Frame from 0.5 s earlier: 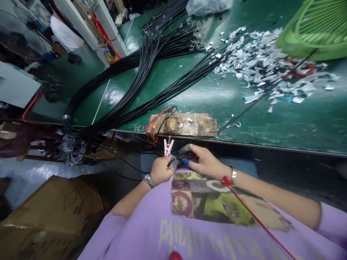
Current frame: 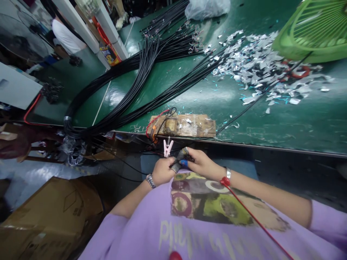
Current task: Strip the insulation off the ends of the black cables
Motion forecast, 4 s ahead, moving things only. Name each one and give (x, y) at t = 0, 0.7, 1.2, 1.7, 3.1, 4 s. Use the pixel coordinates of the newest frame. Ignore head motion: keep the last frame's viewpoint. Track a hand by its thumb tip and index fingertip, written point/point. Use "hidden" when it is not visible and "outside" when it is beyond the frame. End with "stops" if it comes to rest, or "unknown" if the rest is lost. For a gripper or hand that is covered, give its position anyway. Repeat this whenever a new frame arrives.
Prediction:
bunch of black cables: (178, 162) (177, 160) (177, 159) (174, 161) (175, 163) (166, 163)
left hand: (178, 165)/(176, 169) (178, 163)/(177, 161) (178, 158)/(174, 165) (175, 161)/(172, 165) (179, 170)/(173, 170) (157, 159)/(158, 161)
right hand: (184, 160)/(182, 160) (181, 157)/(184, 160) (181, 156)/(183, 159) (177, 164)/(174, 159) (181, 170)/(182, 168) (168, 141)/(170, 153)

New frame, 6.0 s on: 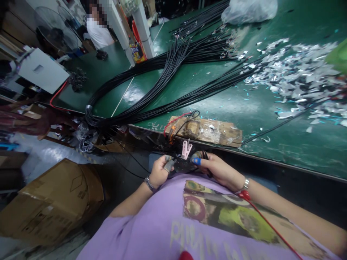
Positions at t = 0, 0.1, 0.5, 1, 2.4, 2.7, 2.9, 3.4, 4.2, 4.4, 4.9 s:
bunch of black cables: (183, 165) (183, 166) (195, 171) (203, 166) hidden hidden hidden hidden hidden hidden hidden
bunch of black cables with white tips: (187, 99) (187, 99) (187, 99) (174, 106) (186, 141) (194, 161) (177, 173) (170, 172) (131, 160) (165, 166) (179, 165)
left hand: (175, 162)/(174, 163) (173, 162)/(174, 158) (154, 132)/(156, 127) (166, 114)/(164, 109) (174, 146)/(171, 142) (166, 167)/(166, 162) (154, 181)/(159, 176) (174, 185)/(185, 165) (138, 160)/(138, 155) (171, 164)/(167, 172) (188, 167)/(182, 173)
right hand: (191, 160)/(198, 164) (192, 162)/(196, 165) (219, 150)/(220, 147) (238, 130)/(233, 131) unknown

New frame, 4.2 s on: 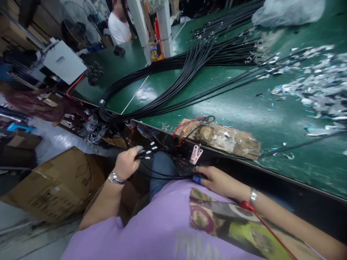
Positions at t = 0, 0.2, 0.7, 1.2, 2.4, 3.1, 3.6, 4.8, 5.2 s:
bunch of black cables with white tips: (138, 156) (171, 166) (187, 167) (178, 162) (177, 165) (171, 159) (178, 165) (175, 160) (176, 159)
left hand: (144, 156)/(145, 152) (178, 165)/(172, 173) (196, 172)/(187, 176) (186, 165)/(182, 169) (183, 168)/(179, 167) (181, 166)/(177, 171) (185, 168)/(180, 170) stops
right hand: (193, 179)/(192, 180) (193, 177)/(193, 178) (195, 170)/(198, 168) (193, 171)/(192, 172) (187, 166)/(193, 176) (184, 166)/(183, 164) (187, 165)/(191, 169) (186, 165)/(188, 167) (188, 164)/(189, 166)

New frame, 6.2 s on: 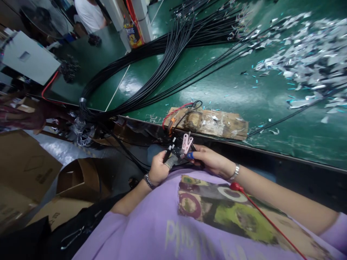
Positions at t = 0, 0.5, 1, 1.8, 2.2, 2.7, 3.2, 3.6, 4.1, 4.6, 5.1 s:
left hand: (181, 158)/(177, 158) (188, 168)/(180, 165) (177, 157)/(172, 162) (174, 164)/(174, 161) (176, 164)/(177, 163) (177, 160)/(177, 159) (179, 159)/(175, 159) (179, 158)/(173, 162) (177, 158)/(175, 158) (177, 157)/(173, 157) (175, 152)/(171, 157)
right hand: (185, 157)/(186, 156) (182, 165)/(189, 168) (179, 162)/(180, 160) (188, 164)/(184, 172) (187, 166)/(186, 175) (184, 158)/(191, 167) (182, 159)/(190, 166) (181, 152)/(186, 155) (177, 152)/(182, 155) (178, 153)/(182, 154) (177, 157)/(178, 158)

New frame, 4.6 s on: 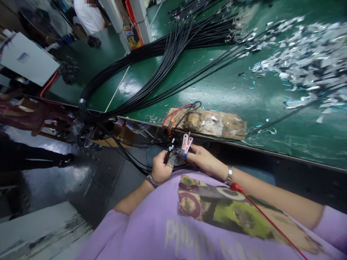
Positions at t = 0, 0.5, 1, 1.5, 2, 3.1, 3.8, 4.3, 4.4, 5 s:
bunch of black cables with white tips: (168, 155) (164, 151) (167, 153) (170, 153) (172, 153) (162, 152) (165, 150) stops
left hand: (176, 158)/(173, 157) (175, 152)/(171, 157) (177, 157)/(173, 159) (180, 157)/(175, 160) (181, 157)/(176, 161) (167, 151)/(165, 162) (168, 150)/(166, 164) (169, 150)/(167, 164) (169, 151)/(166, 164) (170, 154)/(165, 165)
right hand: (177, 153)/(182, 155) (177, 157)/(178, 158) (184, 154)/(181, 156) (182, 157)/(182, 151) (187, 154)/(186, 149) (181, 158)/(178, 154) (184, 153)/(173, 151) stops

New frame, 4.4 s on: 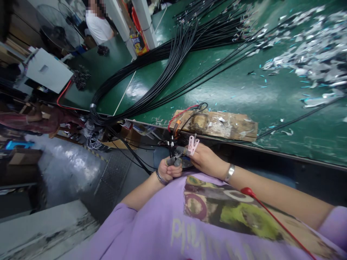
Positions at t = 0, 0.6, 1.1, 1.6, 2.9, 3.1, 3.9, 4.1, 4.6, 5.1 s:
bunch of black cables with white tips: (172, 152) (172, 152) (172, 152) (172, 152) (173, 159) (171, 158) (169, 152) (164, 150) (169, 150) (171, 151)
left hand: (176, 152)/(173, 166) (177, 156)/(171, 167) (177, 154)/(172, 167) (177, 154)/(173, 166) (180, 160)/(176, 165) (180, 160)/(175, 164) (177, 154)/(175, 158) (172, 152)/(172, 159) (173, 152)/(168, 166) (176, 157)/(169, 167)
right hand: (189, 154)/(177, 152) (190, 155)/(178, 152) (190, 155)/(178, 154) (190, 154)/(180, 154) (197, 161)/(197, 163) (195, 157)/(195, 161) (188, 158)/(183, 155) (189, 157)/(184, 154) (189, 156)/(183, 156) (190, 155)/(185, 157)

